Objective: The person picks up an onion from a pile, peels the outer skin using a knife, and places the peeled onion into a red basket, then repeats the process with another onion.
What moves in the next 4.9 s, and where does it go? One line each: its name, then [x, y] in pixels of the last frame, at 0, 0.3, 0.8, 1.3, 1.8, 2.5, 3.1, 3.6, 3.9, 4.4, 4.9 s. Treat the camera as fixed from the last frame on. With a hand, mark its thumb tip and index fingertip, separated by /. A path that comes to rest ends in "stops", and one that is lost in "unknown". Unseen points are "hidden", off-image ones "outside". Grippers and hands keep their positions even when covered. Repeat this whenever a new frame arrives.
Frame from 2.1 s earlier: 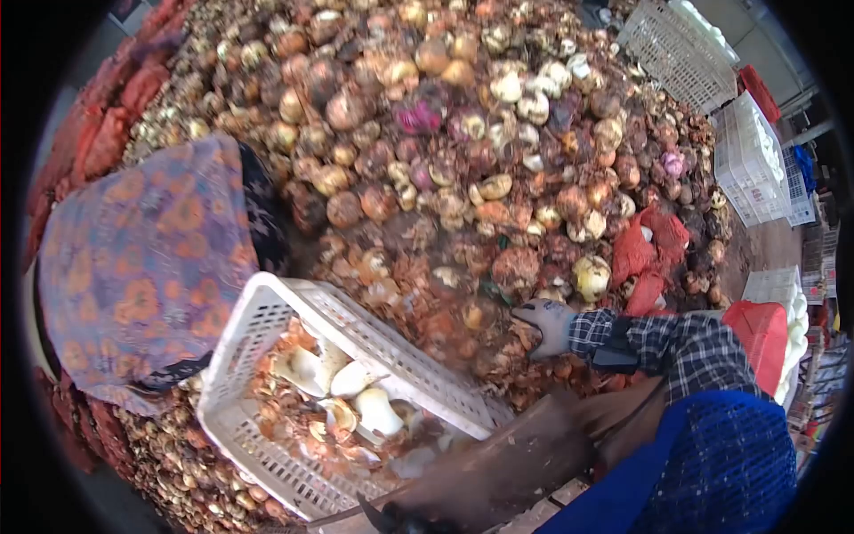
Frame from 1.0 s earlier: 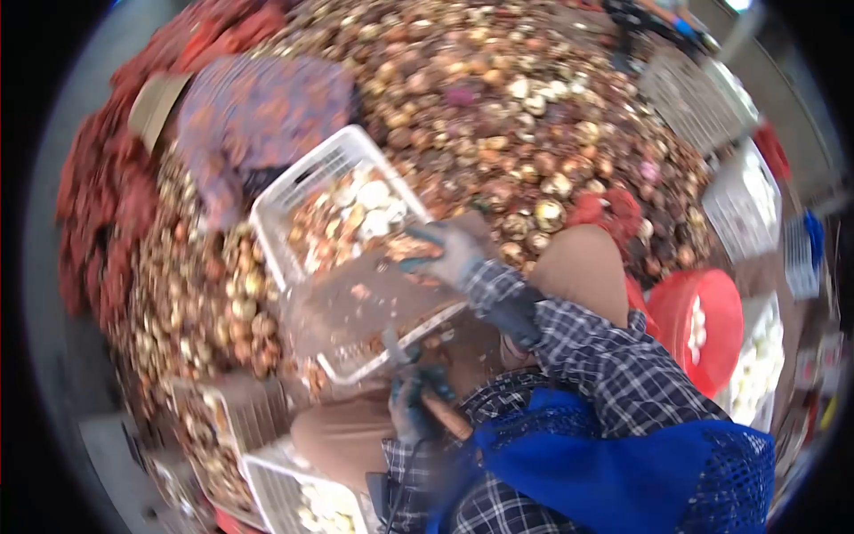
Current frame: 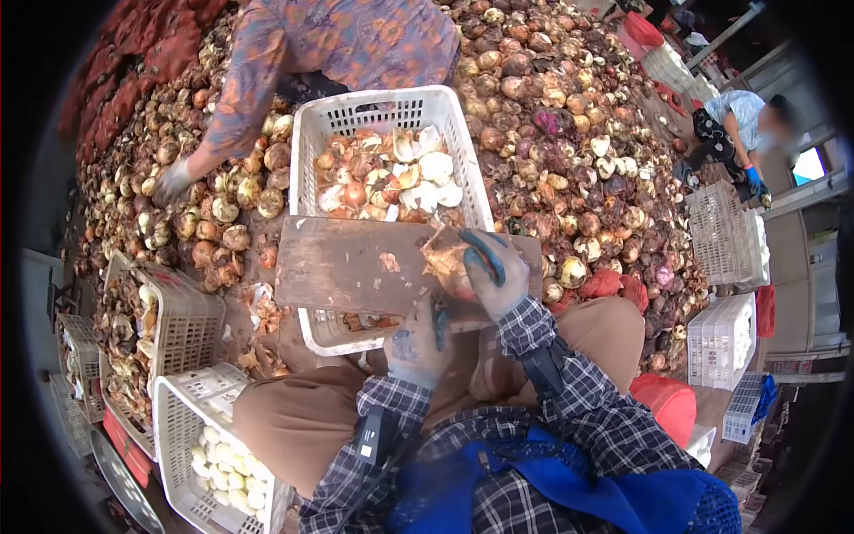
knife with a wooden handle: [439, 310] [440, 307] [441, 286] [427, 292] [408, 274] [456, 301] [456, 299] [452, 279] [449, 282] [444, 287] [458, 268]
large orange-skinned onion: [458, 267] [457, 269] [453, 270] [460, 281] [469, 264] [476, 267] [470, 262] [467, 262] [480, 269] [489, 301] [511, 286]
round onion end slice with stem: hidden hidden hidden [424, 252] [394, 247] [393, 260] stops
left hand: [446, 327]/[425, 294] [444, 327]/[423, 302] [443, 310]/[426, 298] [439, 312]/[421, 305] [427, 286]/[408, 274] [460, 321]/[441, 296] [459, 319]/[440, 301] [454, 299]/[440, 285] [448, 318]/[429, 308] [460, 291]/[459, 290] [480, 284]/[466, 278]
right hand: [469, 262]/[471, 233] [465, 264]/[470, 234] [460, 267]/[467, 239] [483, 279]/[488, 262] [481, 246]/[486, 230] [493, 246]/[483, 229] [476, 244]/[475, 229] [480, 238]/[478, 229] [494, 248]/[490, 234] [501, 309]/[500, 286] [516, 299]/[522, 234]

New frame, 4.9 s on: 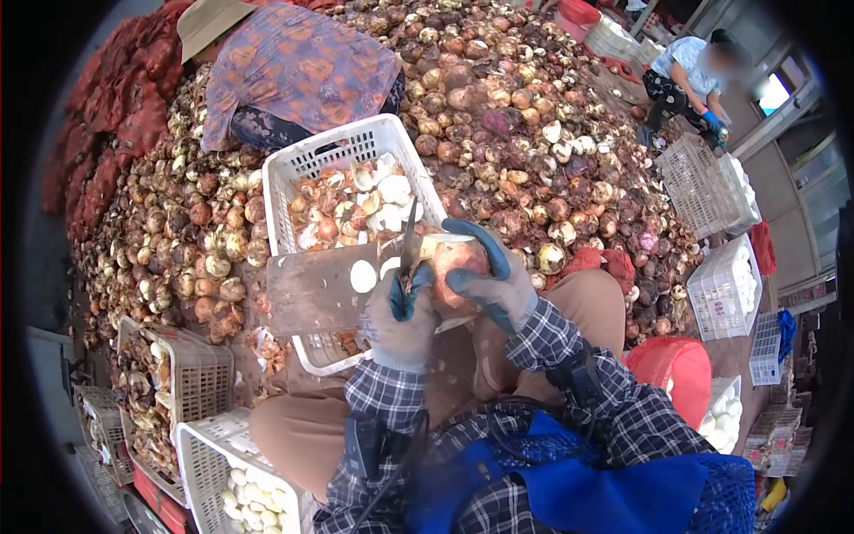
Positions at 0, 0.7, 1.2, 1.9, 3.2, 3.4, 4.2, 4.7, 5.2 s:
knife with a wooden handle: [406, 267] [351, 235] [363, 256] [378, 265] [448, 288] [443, 287] [417, 264] [361, 243] [367, 254]
large orange-skinned onion: [452, 271] [427, 231] [455, 216] [484, 205] [491, 192] [478, 198] [465, 202] [450, 216] [437, 240]
left hand: [427, 276]/[416, 275] [403, 258]/[367, 229] [388, 284]/[355, 253] [406, 284]/[392, 270] [454, 314]/[444, 279] [447, 309]/[438, 265] [429, 294]/[404, 248] [403, 260]/[385, 239] [397, 260]/[382, 250]
right hand: [457, 281]/[454, 224] [426, 260]/[427, 181] [471, 224]/[444, 171] [504, 197]/[474, 164] [521, 184]/[495, 161] [499, 193]/[480, 155] [459, 228]/[475, 152] [461, 225]/[453, 173] [450, 242]/[433, 200]

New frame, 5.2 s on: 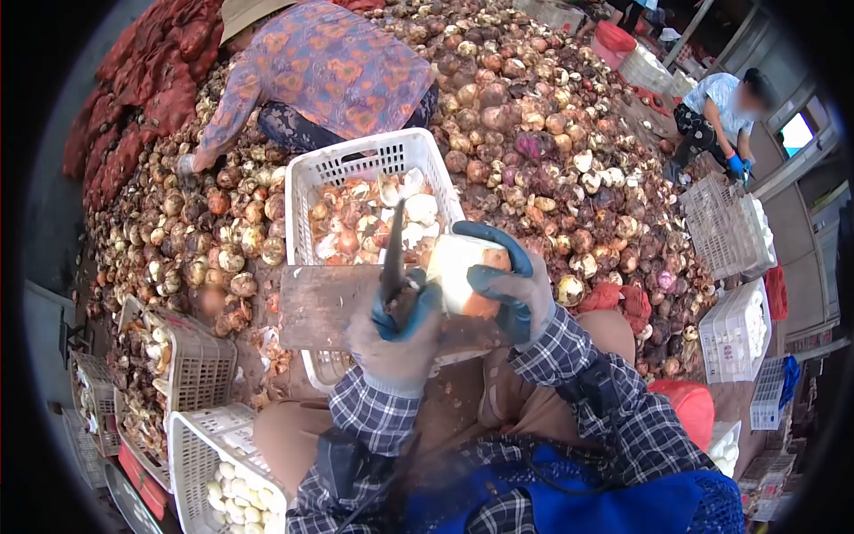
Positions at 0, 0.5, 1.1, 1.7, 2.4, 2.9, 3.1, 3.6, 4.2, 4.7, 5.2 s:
knife with a wooden handle: [392, 283] [419, 281] [441, 301] [438, 297] [416, 312] [393, 295] [350, 303] [375, 289] [422, 290] [395, 289] [417, 315]
large orange-skinned onion: [467, 275] [474, 264] [480, 252] [492, 248] [470, 264] [463, 281] [447, 296] [466, 264] [478, 254] [469, 262] [455, 284]
left hand: [423, 292]/[409, 280] [442, 293]/[431, 292] [445, 316]/[431, 282] [443, 321]/[427, 275] [432, 318]/[442, 312] [425, 299]/[380, 260] [393, 294]/[384, 278] [392, 281]/[382, 269] [436, 321]/[408, 274] [432, 305]/[400, 264] [432, 322]/[412, 293]
right hand: [482, 280]/[466, 231] [477, 287]/[483, 214] [518, 244]/[491, 227] [511, 254]/[499, 209] [503, 248]/[469, 238] [486, 280]/[456, 237] [469, 300]/[434, 248] [486, 266]/[457, 246] [495, 266]/[493, 227] [492, 262]/[475, 231] [461, 291]/[450, 249]

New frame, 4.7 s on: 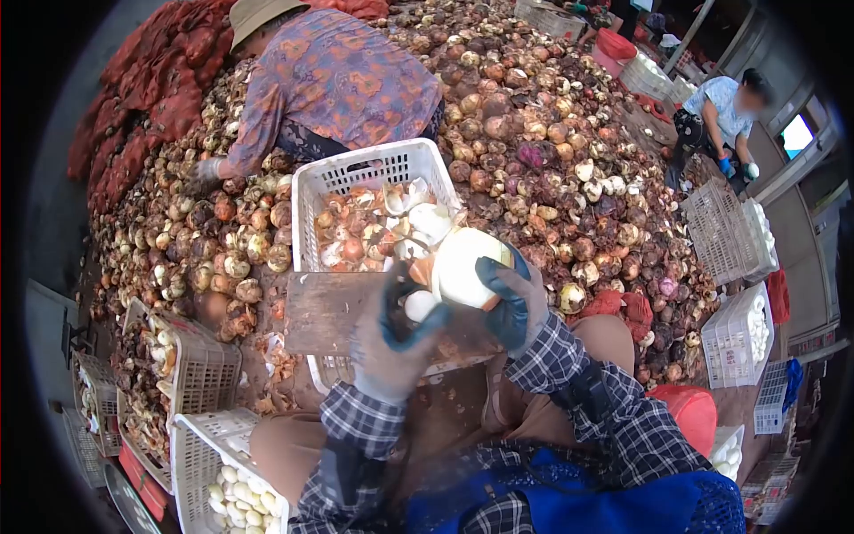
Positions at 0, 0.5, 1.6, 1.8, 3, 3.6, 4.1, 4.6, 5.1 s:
knife with a wooden handle: [400, 294] [422, 319] [416, 356] [398, 343] [382, 308] [386, 311] [352, 314] [344, 283] [389, 328]
large orange-skinned onion: [472, 268] [459, 289] [445, 310] [428, 293] [484, 262] [447, 290] [453, 299] [492, 266] [739, 361]
left hand: [437, 309]/[406, 270] [436, 326]/[417, 298] [398, 291]/[416, 287] [381, 293]/[390, 284] [404, 306]/[409, 297] [411, 309]/[395, 300] [358, 298]/[369, 276] [363, 286]/[349, 272] [405, 291]/[417, 304]
right hand: [494, 268]/[478, 238] [464, 296]/[454, 256] [444, 348]/[436, 249] [439, 316]/[445, 247] [501, 266]/[486, 240] [448, 295]/[444, 260] [465, 297]/[438, 262] [535, 242]/[457, 232] [765, 367]/[747, 332]

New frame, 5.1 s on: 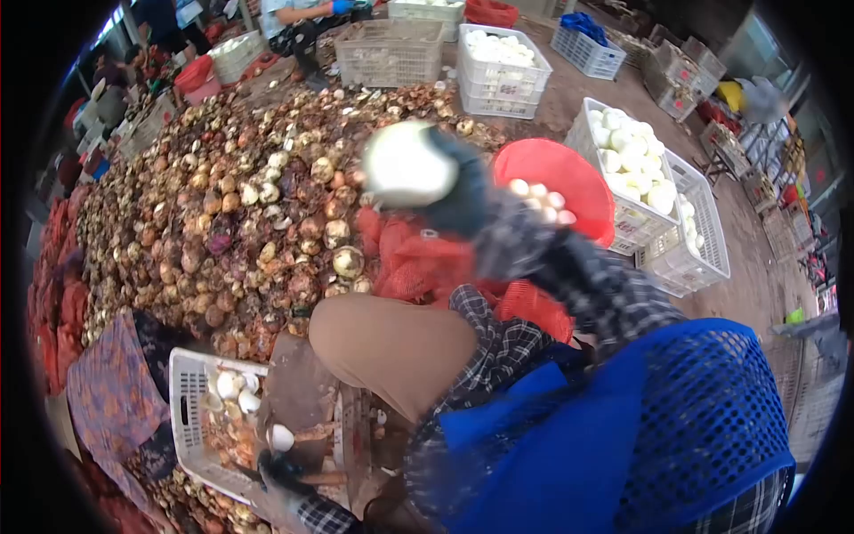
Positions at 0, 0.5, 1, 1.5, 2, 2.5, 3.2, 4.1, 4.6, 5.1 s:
knife with a wooden handle: [283, 477] [288, 467] [288, 469] [284, 464] [221, 435] [240, 471] [310, 467] [308, 443] [312, 436] [303, 428]
dirty yellow onion: [347, 262] [347, 262] [347, 262] [348, 258] [228, 302] [265, 420] [289, 410] stops
left hand: [257, 456]/[271, 449] [267, 447]/[271, 440] [271, 449]/[278, 444] [268, 446]/[280, 443] [233, 416]/[217, 417] [245, 456]/[245, 460] [323, 461]/[320, 457] [317, 446]/[304, 448] [325, 438]/[309, 445] [325, 433]/[313, 442]
right hand: [432, 125]/[387, 134] [518, 155]/[540, 149] [343, 267]/[344, 240] [339, 261]/[349, 239] [222, 289]/[213, 284] [249, 416]/[246, 414] [309, 427]/[256, 394] [313, 430]/[259, 393] [315, 425]/[262, 390] [308, 428]/[258, 400]

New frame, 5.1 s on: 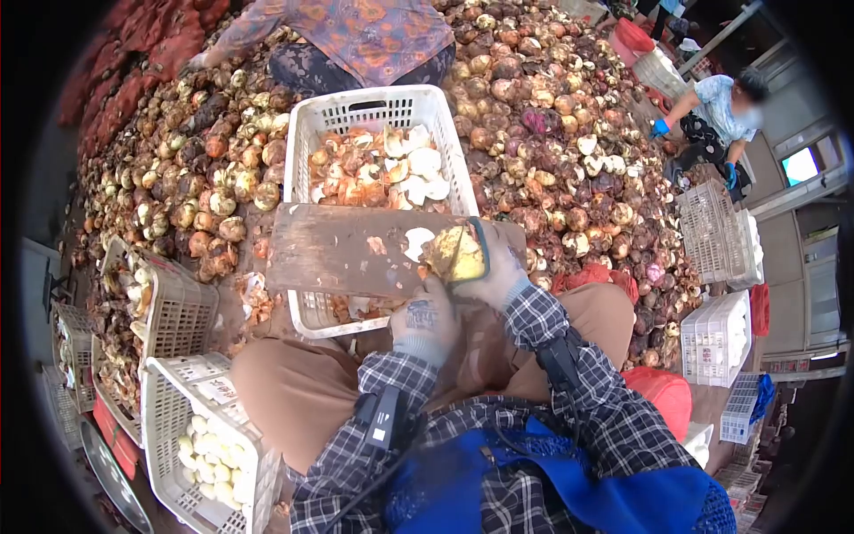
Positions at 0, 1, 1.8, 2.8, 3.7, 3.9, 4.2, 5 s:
knife with a wooden handle: [447, 278] [393, 262] [397, 259] [356, 205] [396, 303] [367, 261] [398, 275] [366, 232]
dirty yellow onion: [456, 254] [476, 242] [476, 245] [370, 136] stops
strip of orange onion skin: [437, 286] [437, 286] [437, 286] [437, 286] [435, 285] [414, 234] [412, 225] [384, 200]
left hand: [452, 306]/[428, 290] [401, 278]/[399, 273] [402, 266]/[398, 264] [362, 216]/[348, 218] [393, 318]/[395, 305] [366, 279]/[365, 267] [390, 291]/[389, 274] [369, 247]/[356, 234]
right hand: [457, 287]/[474, 220] [480, 264]/[480, 219] [474, 260]/[481, 222] [440, 163]/[437, 159] [560, 165]/[537, 160] [561, 165]/[539, 160] [558, 168]/[539, 162] [555, 174]/[537, 167]

